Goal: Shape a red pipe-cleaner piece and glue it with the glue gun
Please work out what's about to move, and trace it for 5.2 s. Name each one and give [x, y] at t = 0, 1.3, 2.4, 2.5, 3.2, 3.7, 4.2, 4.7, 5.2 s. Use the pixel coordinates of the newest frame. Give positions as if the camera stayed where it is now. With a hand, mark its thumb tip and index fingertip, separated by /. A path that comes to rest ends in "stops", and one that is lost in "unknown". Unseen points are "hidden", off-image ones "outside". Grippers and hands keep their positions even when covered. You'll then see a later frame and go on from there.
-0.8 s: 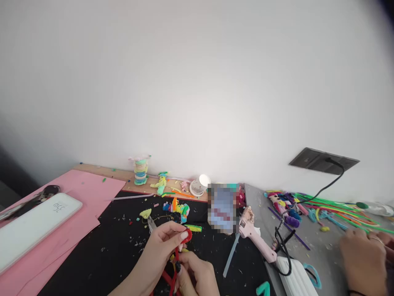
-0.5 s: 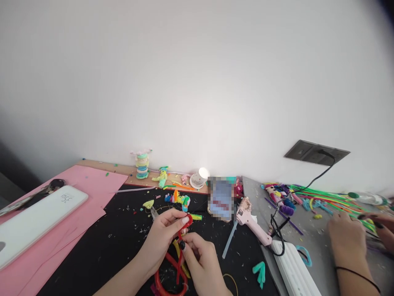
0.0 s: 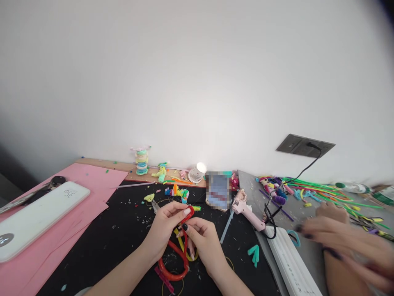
red pipe-cleaner piece: [188, 215] [192, 216] [194, 217] [194, 217] [195, 223] [194, 225] [193, 232] [192, 230] [191, 217]
left hand: [189, 209]/[188, 209] [191, 211]/[190, 207] [190, 211]/[184, 202] [189, 211]/[185, 202] [179, 201]/[180, 198] [180, 203]/[183, 198] [191, 228]/[195, 221] [190, 228]/[195, 220] [187, 213]/[188, 206]
right hand: [184, 223]/[183, 234] [191, 219]/[190, 221] [194, 217]/[194, 220] [194, 217]/[194, 219] [194, 221]/[195, 223] [194, 226]/[195, 228] [193, 233]/[191, 235] [193, 232]/[192, 233] [198, 223]/[195, 215]

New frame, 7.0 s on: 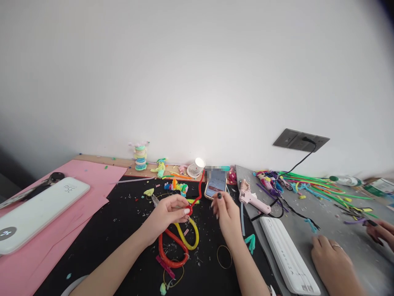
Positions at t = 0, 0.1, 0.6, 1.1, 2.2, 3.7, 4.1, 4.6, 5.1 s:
red pipe-cleaner piece: [196, 200] [188, 188] [180, 185] [181, 185] [189, 188] [186, 187] [189, 189] stops
pink hot glue gun: [249, 197] [249, 197] [248, 195] [258, 188] [216, 204] stops
left hand: [190, 210]/[188, 207] [186, 203]/[184, 200] [180, 197]/[177, 192] [180, 197]/[178, 191] [185, 203]/[183, 197] [184, 200]/[181, 194] [186, 203]/[184, 198] stops
right hand: [219, 196]/[214, 200] [236, 195]/[234, 188] [255, 204]/[257, 195] [255, 195]/[262, 188] [213, 209]/[208, 209] [212, 209]/[209, 213] [213, 210]/[208, 211] stops

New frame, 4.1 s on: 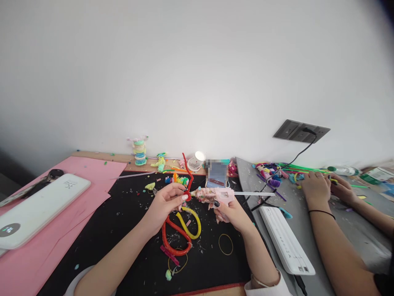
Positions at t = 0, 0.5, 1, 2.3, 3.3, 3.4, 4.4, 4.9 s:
pink hot glue gun: [217, 197] [217, 197] [219, 195] [221, 194] [220, 195] [218, 197] [244, 178] [242, 187]
right hand: [214, 202]/[210, 203] [214, 202]/[210, 204] [216, 200]/[210, 201] [217, 199]/[211, 201] [216, 201]/[212, 204] [215, 202]/[210, 203] [238, 185]/[237, 182] [247, 193]/[250, 183]

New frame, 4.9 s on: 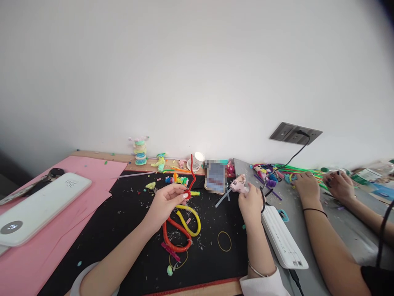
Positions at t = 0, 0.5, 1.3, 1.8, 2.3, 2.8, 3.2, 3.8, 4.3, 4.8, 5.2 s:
red pipe-cleaner piece: [192, 183] [204, 203] [193, 199] [188, 197] stops
left hand: [188, 194]/[187, 190] [195, 208]/[196, 206] [186, 192]/[183, 187] [185, 191]/[181, 185] [185, 191]/[181, 185] [187, 191]/[183, 186] stops
right hand: [245, 192]/[248, 183] [212, 193]/[214, 202] [201, 203]/[201, 208] [196, 205]/[193, 211] [195, 205]/[193, 211] [192, 206]/[188, 210] [192, 205]/[186, 208] [190, 205]/[187, 211] stops

